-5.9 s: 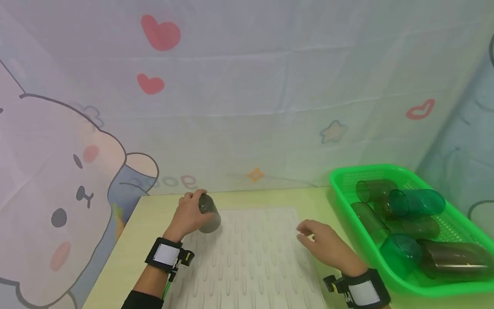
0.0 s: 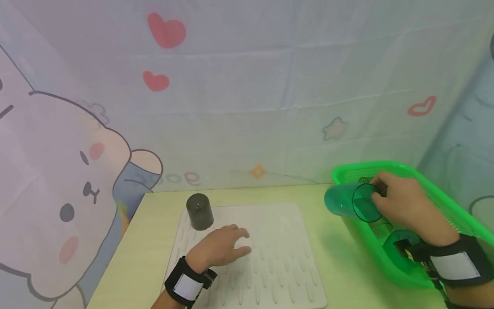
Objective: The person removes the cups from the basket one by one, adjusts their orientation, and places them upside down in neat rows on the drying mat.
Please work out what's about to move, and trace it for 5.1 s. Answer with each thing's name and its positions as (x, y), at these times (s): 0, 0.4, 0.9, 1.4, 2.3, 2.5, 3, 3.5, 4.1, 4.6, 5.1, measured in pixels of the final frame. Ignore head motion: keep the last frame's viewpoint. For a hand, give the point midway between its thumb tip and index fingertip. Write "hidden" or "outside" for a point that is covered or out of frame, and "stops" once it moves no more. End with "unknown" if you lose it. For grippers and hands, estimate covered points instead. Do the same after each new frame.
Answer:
narrow teal plastic cup: hidden (322, 216) (292, 230) (281, 234) (258, 224) (252, 220) (245, 210) stops

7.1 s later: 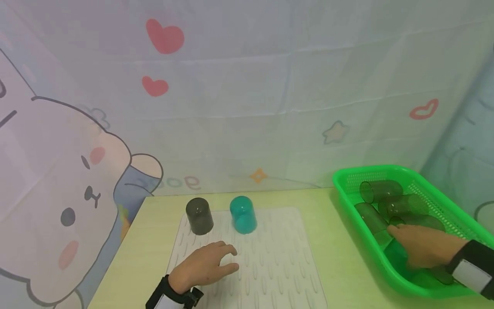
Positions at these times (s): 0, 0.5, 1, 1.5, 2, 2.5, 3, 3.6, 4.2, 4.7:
wide teal plastic cup: hidden (401, 245) (395, 225) (347, 232) (304, 244) (292, 245) (292, 246) (290, 232) (289, 220) (287, 214)
left hand: (246, 254) (247, 253) (248, 255) (260, 249) (277, 240) (289, 239) (290, 242) (289, 229) (290, 215) (290, 208)

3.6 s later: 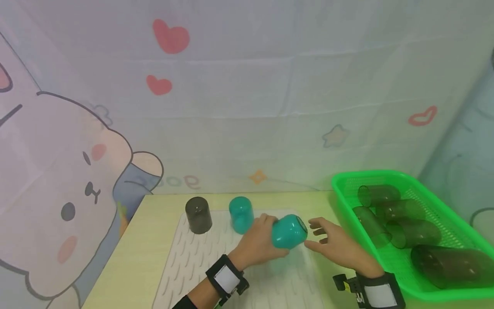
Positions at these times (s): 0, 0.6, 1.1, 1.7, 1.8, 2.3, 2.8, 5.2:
wide teal plastic cup: (288, 233) (287, 220) (286, 215) stops
left hand: (287, 229) (289, 216) (288, 210) (288, 209) (288, 209) (284, 210) (279, 226) (247, 253)
right hand: (307, 226) (314, 224) (313, 225) (309, 227) (308, 228) (306, 232) (320, 238) unknown

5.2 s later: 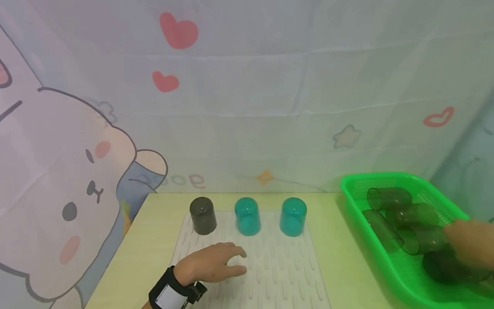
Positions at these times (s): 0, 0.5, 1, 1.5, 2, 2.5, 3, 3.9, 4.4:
amber plastic cup: hidden hidden (433, 246) (390, 239) (348, 248) (308, 247) (294, 245) (288, 246) (264, 249)
left hand: (254, 257) (258, 257) (261, 256) (264, 255) (273, 247) (278, 238) (277, 227) (282, 233) (266, 235)

